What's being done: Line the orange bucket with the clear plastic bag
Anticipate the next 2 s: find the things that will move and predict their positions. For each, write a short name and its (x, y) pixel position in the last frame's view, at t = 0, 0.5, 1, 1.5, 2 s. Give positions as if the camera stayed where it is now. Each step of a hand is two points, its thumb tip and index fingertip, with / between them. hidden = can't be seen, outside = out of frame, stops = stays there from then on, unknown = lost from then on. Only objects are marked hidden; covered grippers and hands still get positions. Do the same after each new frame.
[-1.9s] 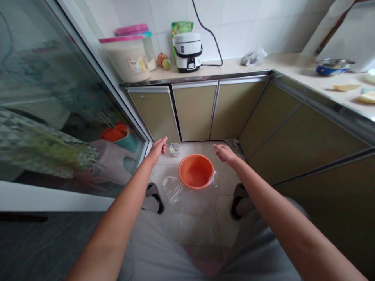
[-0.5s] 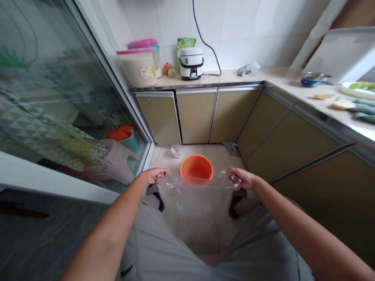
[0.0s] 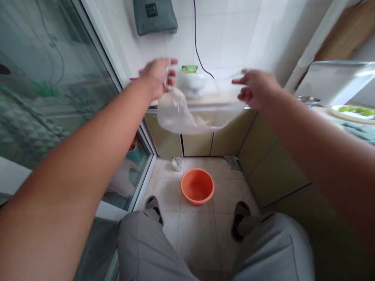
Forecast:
clear plastic bag: (196, 108) (211, 158) (200, 182) (198, 171) (200, 177)
left hand: (151, 69)/(169, 69) (185, 173)/(184, 173) (173, 161)/(173, 159) (171, 149)/(171, 151) (175, 158)/(178, 160)
right hand: (252, 63)/(243, 55) (218, 175)/(217, 175) (224, 161)/(228, 161) (232, 151)/(230, 151) (230, 157)/(229, 153)

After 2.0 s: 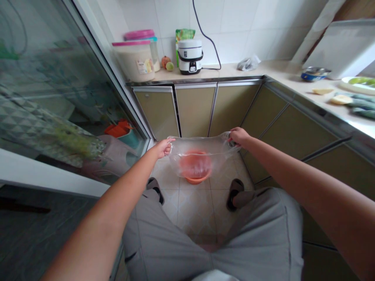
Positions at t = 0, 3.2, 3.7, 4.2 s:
clear plastic bag: (198, 156) (192, 154) (191, 155) (193, 163)
left hand: (172, 139)/(175, 141) (181, 152)/(179, 151) (178, 158)/(181, 158) (173, 161)/(175, 160)

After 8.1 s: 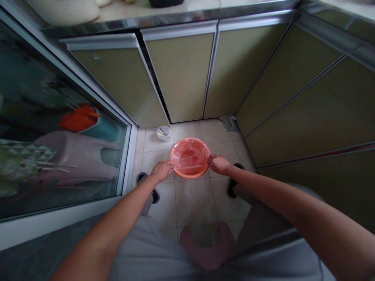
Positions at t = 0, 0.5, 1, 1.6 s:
left hand: (173, 170)/(173, 171) (176, 179)/(177, 181) (177, 179)/(179, 181) (182, 175)/(183, 172)
right hand: (208, 163)/(209, 164) (211, 171)/(209, 172) (212, 173)/(212, 174) (211, 171)/(208, 168)

